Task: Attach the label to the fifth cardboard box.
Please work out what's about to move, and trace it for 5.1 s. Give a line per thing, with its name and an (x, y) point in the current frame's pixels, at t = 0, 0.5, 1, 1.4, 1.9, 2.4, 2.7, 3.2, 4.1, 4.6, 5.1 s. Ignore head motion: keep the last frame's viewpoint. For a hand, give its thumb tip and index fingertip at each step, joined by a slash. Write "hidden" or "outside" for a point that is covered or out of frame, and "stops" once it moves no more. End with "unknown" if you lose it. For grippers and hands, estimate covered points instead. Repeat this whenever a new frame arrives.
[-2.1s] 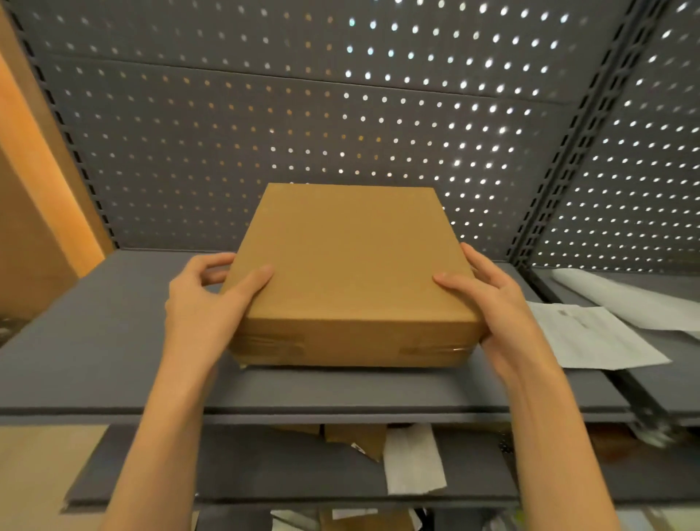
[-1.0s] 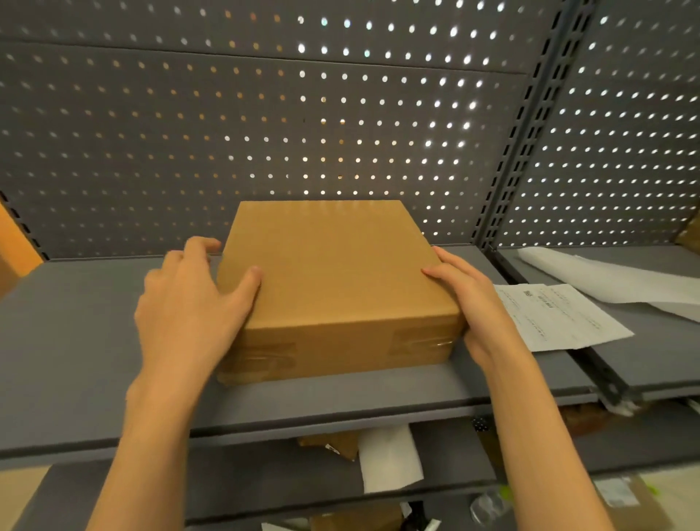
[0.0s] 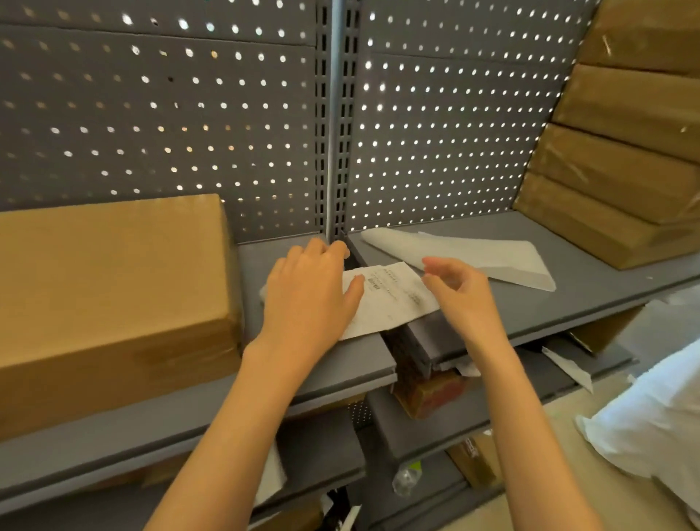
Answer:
white printed shipping label: (352, 311) (349, 314) (340, 316) (350, 307) (345, 290) (355, 303) (358, 305) (363, 301) (376, 300) (365, 302) (369, 271)
folded strip of labels on backing paper: (377, 298) (367, 302) (380, 305) (394, 303) (411, 304) (417, 305) (419, 310) (421, 315) (421, 326) (415, 325) (406, 320)
left hand: (365, 261)/(349, 238) (360, 276)/(334, 262) (347, 262)/(351, 240) (366, 233)/(375, 217) (336, 236)/(346, 230) (381, 245)/(397, 233) (381, 246)/(393, 236) (383, 240)/(390, 226) (391, 242)/(400, 231) (388, 237)/(393, 234) (378, 216)/(385, 213)
right hand: (427, 273)/(421, 255) (397, 274)/(395, 255) (404, 261)/(402, 242) (366, 248)/(358, 251) (393, 234)/(367, 221) (380, 240)/(374, 224) (381, 240)/(379, 229) (380, 238)/(373, 232) (383, 237)/(377, 235) (377, 238)/(374, 231) (371, 238)/(363, 234)

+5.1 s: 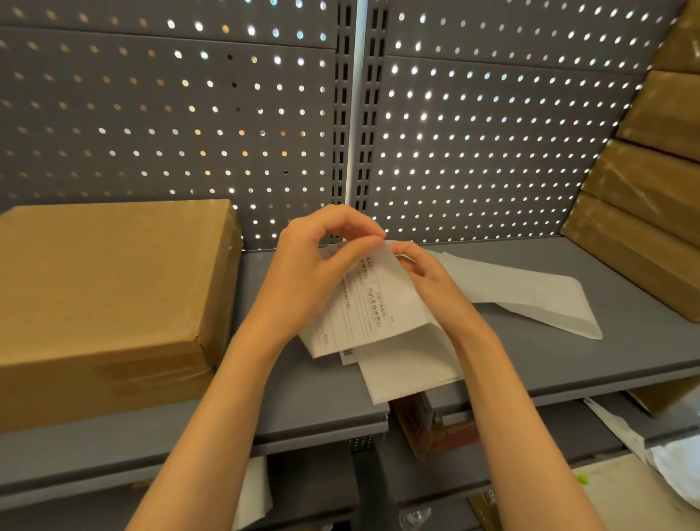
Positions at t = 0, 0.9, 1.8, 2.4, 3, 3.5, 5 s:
white printed shipping label: (363, 301) (365, 240) (253, 189) (245, 214) (53, 192) (4, 189) (89, 260)
folded strip of labels on backing paper: (407, 359) (397, 341) (375, 329) stops
left hand: (379, 238)/(387, 237) (331, 170)/(335, 167) (157, 115)/(154, 103) (157, 161)/(146, 132) outside outside (30, 253)/(32, 216)
right hand: (378, 260)/(371, 254) (395, 267)/(399, 272) (369, 289)/(360, 292) (345, 199)/(336, 196) (142, 174)/(126, 161) (75, 169)/(60, 138) (146, 237)/(135, 226)

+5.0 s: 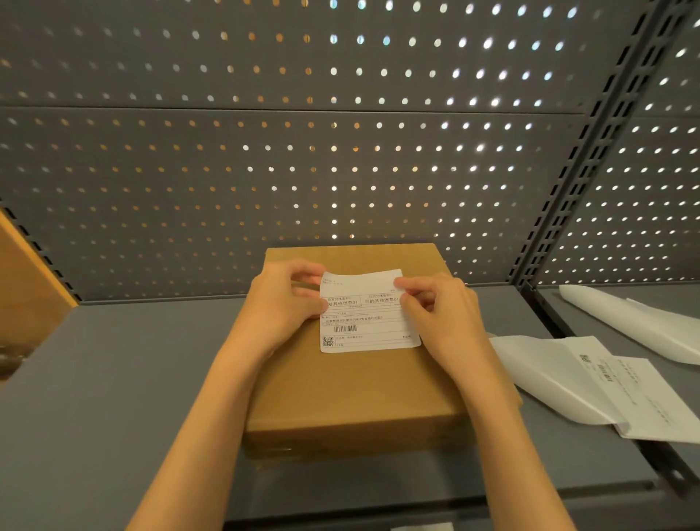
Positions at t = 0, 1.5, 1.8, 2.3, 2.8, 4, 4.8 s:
flat brown cardboard box: (366, 348) (366, 348) (366, 348) (366, 348) (366, 348) (366, 348) (365, 363)
left hand: (324, 304)/(334, 274) (344, 283)/(357, 265) (358, 303)/(368, 270) (316, 293)/(313, 265) (330, 322)/(331, 285) (308, 378)/(311, 326) (277, 373)/(266, 338)
right hand: (409, 292)/(392, 278) (384, 274)/(369, 264) (358, 297)/(350, 272) (393, 290)/(391, 268) (388, 315)/(387, 289) (434, 359)/(426, 319) (464, 365)/(484, 339)

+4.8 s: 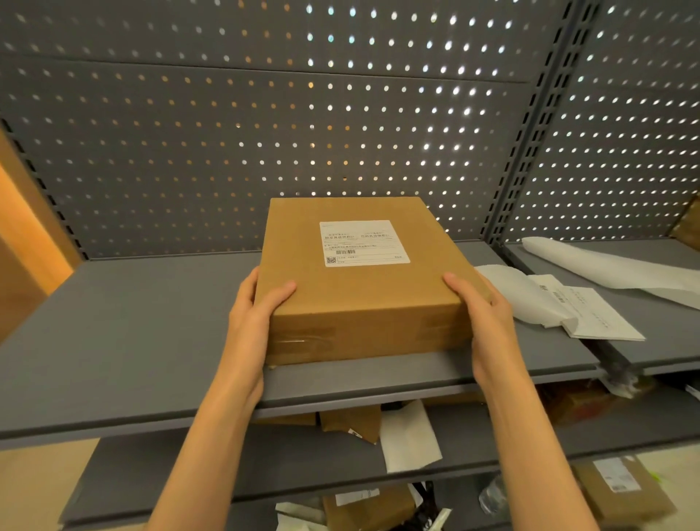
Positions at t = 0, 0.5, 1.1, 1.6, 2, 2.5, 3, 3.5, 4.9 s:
flat brown cardboard box: (363, 274) (410, 207) outside outside outside outside outside outside outside
white printed shipping label: (363, 243) (417, 181) outside outside outside outside outside outside hidden
left hand: (291, 277)/(278, 257) (320, 250)/(295, 195) (665, 227)/(598, 157) outside outside outside outside outside outside
right hand: (444, 270)/(459, 260) (523, 253)/(541, 225) outside outside outside outside outside outside outside

